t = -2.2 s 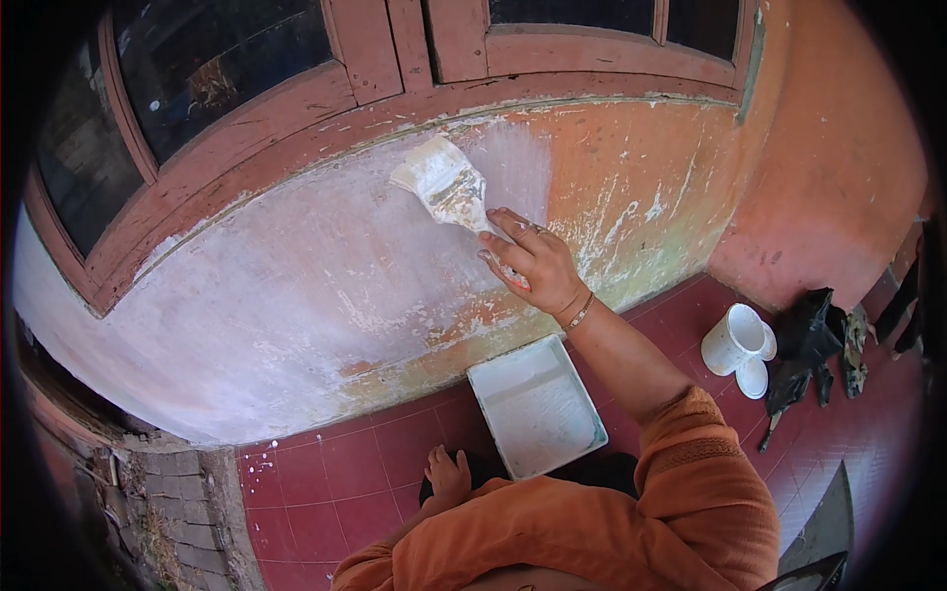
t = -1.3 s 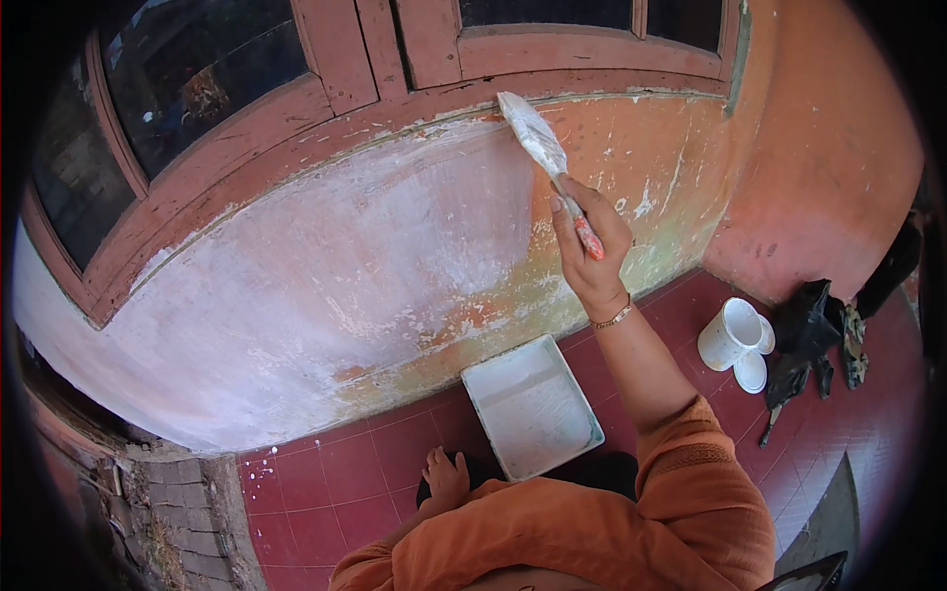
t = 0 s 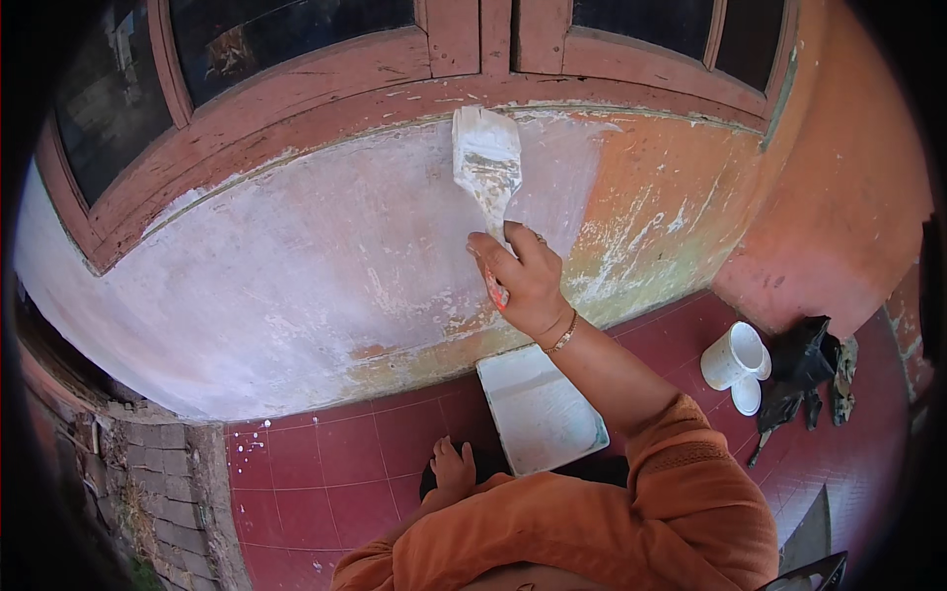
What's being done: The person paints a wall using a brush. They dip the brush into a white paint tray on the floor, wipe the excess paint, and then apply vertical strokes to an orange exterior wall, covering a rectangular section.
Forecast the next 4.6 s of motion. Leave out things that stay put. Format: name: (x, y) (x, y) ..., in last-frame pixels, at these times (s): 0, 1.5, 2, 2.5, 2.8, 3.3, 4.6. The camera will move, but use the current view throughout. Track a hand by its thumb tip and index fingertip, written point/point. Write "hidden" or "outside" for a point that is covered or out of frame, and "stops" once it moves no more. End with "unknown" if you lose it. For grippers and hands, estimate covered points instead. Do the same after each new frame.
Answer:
wide paintbrush with orange handle: (490, 189) (394, 295) (483, 238) (557, 383) (577, 375) (558, 375) (607, 194)
right hand: (483, 275)/(472, 253) (428, 354)/(413, 338) (487, 314)/(478, 294) (555, 399)/(558, 395) (572, 389)/(573, 382) (555, 385)/(556, 377) (599, 252)/(609, 231)

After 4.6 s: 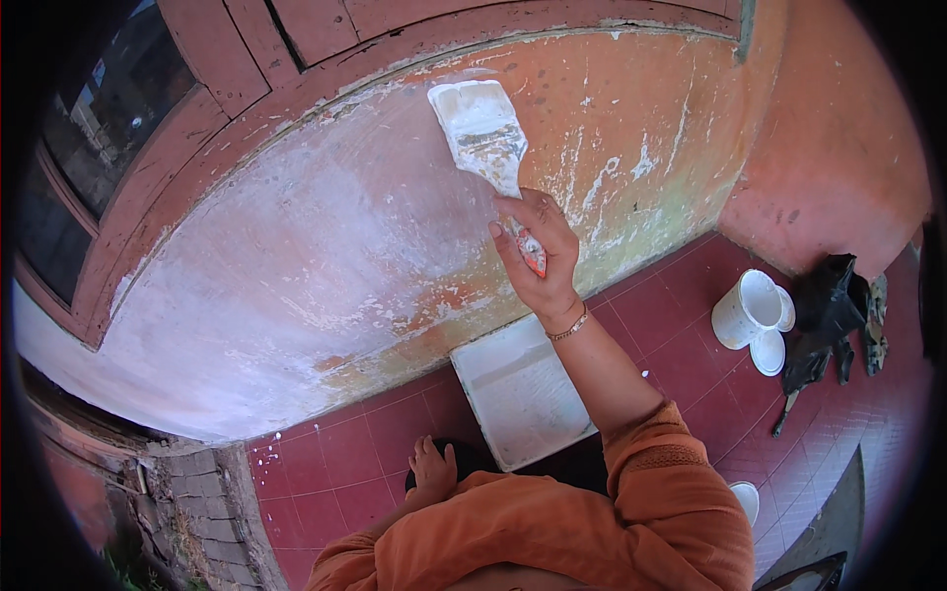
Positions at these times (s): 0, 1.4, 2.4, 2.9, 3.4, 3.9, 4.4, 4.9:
wide paintbrush with orange handle: (494, 160) (507, 241) (514, 76) (460, 246) (457, 140) (412, 151) (391, 170) (267, 264)
right hand: (500, 235)/(503, 207) (515, 298)/(513, 278) (545, 135)/(534, 113) (486, 296)/(477, 268) (455, 211)/(451, 177) (407, 241)/(405, 204) (393, 264)/(384, 229) (315, 327)/(278, 312)

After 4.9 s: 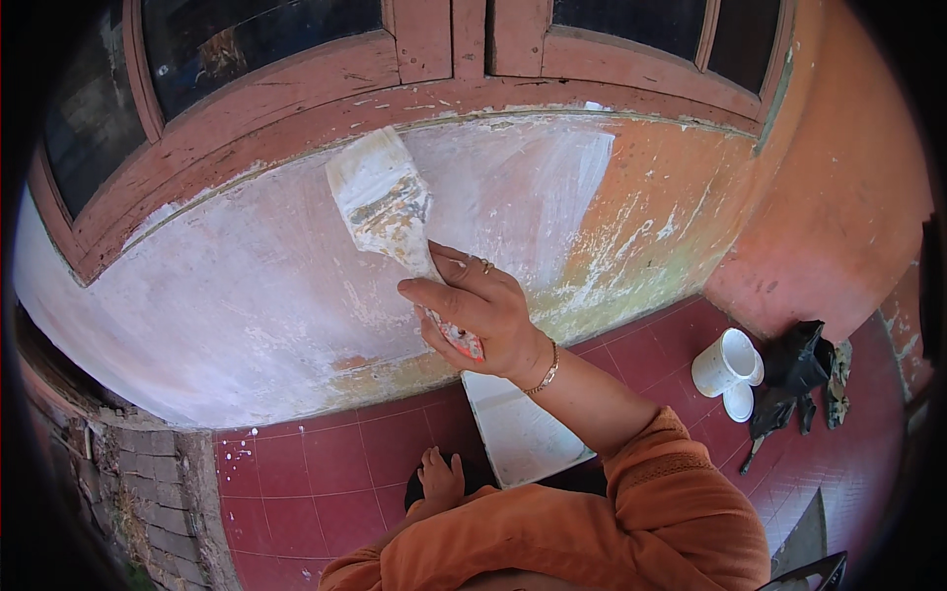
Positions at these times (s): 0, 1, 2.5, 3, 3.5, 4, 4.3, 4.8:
wide paintbrush with orange handle: (402, 236) (523, 240) (572, 218) (587, 295) (573, 199) (544, 237) (526, 193) (530, 181)
right hand: (432, 311)/(413, 286) (524, 293)/(523, 273) (662, 236)/(635, 226) (582, 324)/(598, 305) (558, 277)/(592, 237) (537, 292)/(555, 267) (514, 254)/(532, 228) (524, 240)/(534, 217)

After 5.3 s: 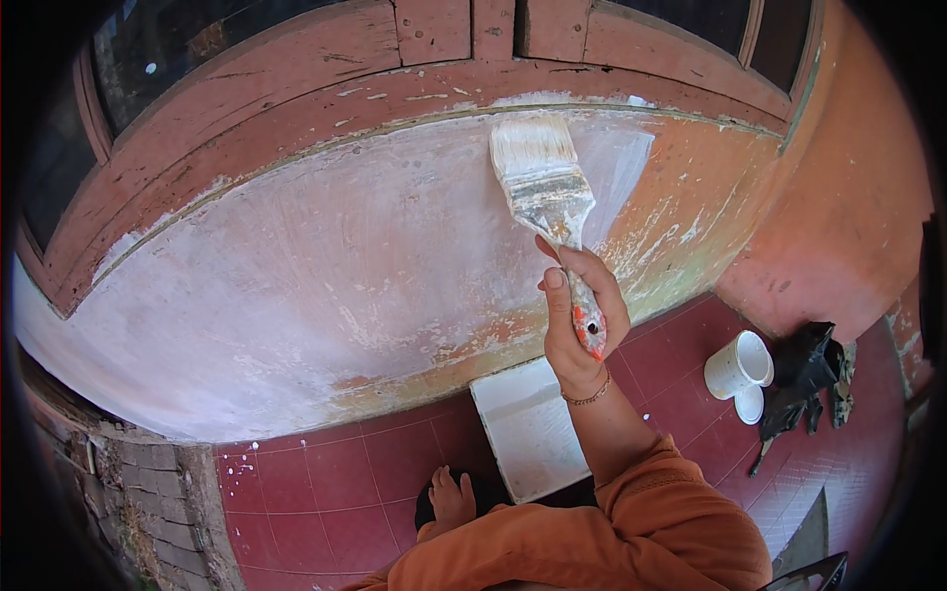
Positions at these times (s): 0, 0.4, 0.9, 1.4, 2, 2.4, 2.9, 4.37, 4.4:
wide paintbrush with orange handle: (556, 214) (579, 201) (564, 221) (607, 219) (655, 193) (670, 196) (678, 204) (659, 241) (648, 252)
right hand: (549, 279)/(561, 258) (572, 266)/(590, 239) (560, 276)/(576, 258) (591, 264)/(605, 252) (647, 235)/(649, 230) (666, 235)/(664, 225) (675, 242)/(675, 231) (656, 263)/(659, 254) (644, 277)/(648, 269)

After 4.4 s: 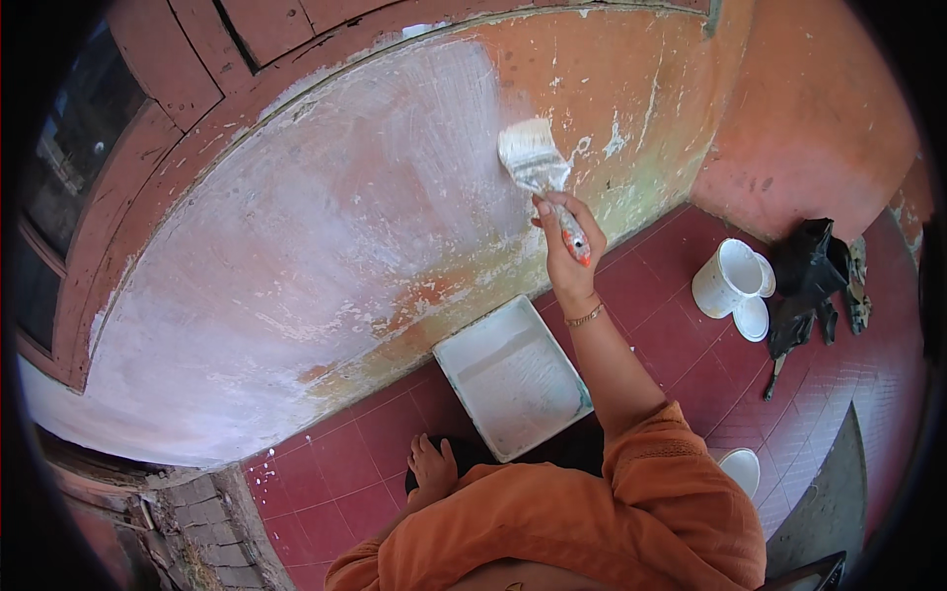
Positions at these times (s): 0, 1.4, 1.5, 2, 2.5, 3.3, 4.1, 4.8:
wide paintbrush with orange handle: (543, 177) (512, 270) (489, 230) (427, 119) (460, 323) (381, 246) (418, 127) (517, 350)
right hand: (545, 206)/(549, 195) (512, 269)/(516, 269) (488, 230)/(496, 231) (428, 178)/(438, 143) (458, 326)/(459, 310) (389, 296)/(387, 272) (413, 165)/(422, 157) (512, 355)/(516, 350)

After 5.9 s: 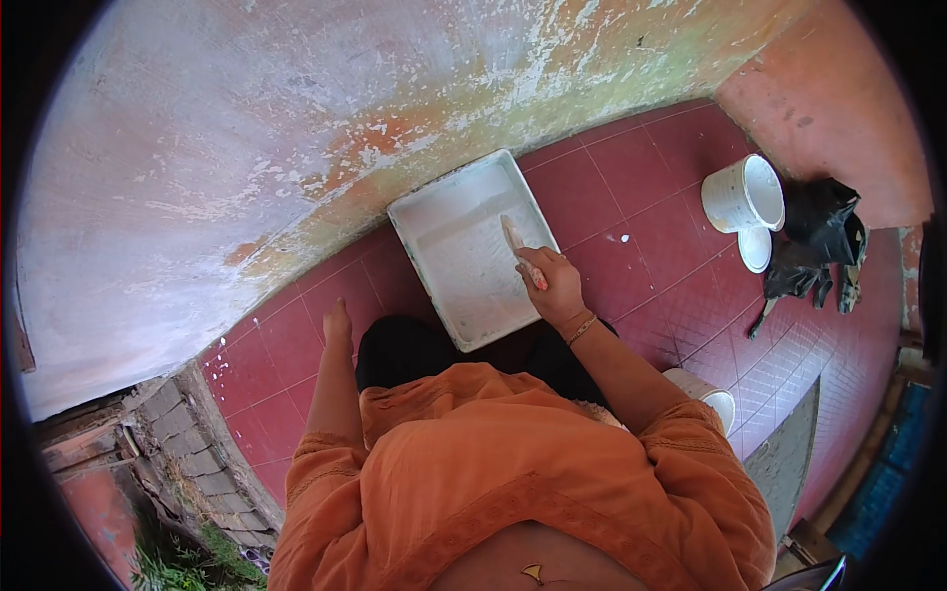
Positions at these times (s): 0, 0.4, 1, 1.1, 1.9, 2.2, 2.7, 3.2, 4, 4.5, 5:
wide paintbrush with orange handle: (519, 248) (491, 227) (470, 229) (466, 223) (469, 205) (462, 199) (459, 192) (456, 191) (490, 213) (498, 177) (499, 183)
left hand: (339, 301)/(341, 314) (350, 364)/(344, 377) (348, 372)/(350, 391) (351, 369)/(349, 394) (354, 370)/(348, 421) (353, 370)/(351, 418) (354, 365)/(353, 407) (349, 360)/(347, 391) (322, 363)/(324, 370) (324, 361)/(330, 365) (316, 363)/(333, 359)
right hand: (522, 269)/(519, 254) (499, 250)/(484, 238) (480, 243)/(470, 234) (476, 238)/(467, 228) (470, 210)/(476, 202) (462, 204)/(467, 196) (464, 194)/(467, 187) (460, 190)/(463, 186) (498, 200)/(504, 202) (495, 156)/(510, 158) (505, 168)/(517, 161)

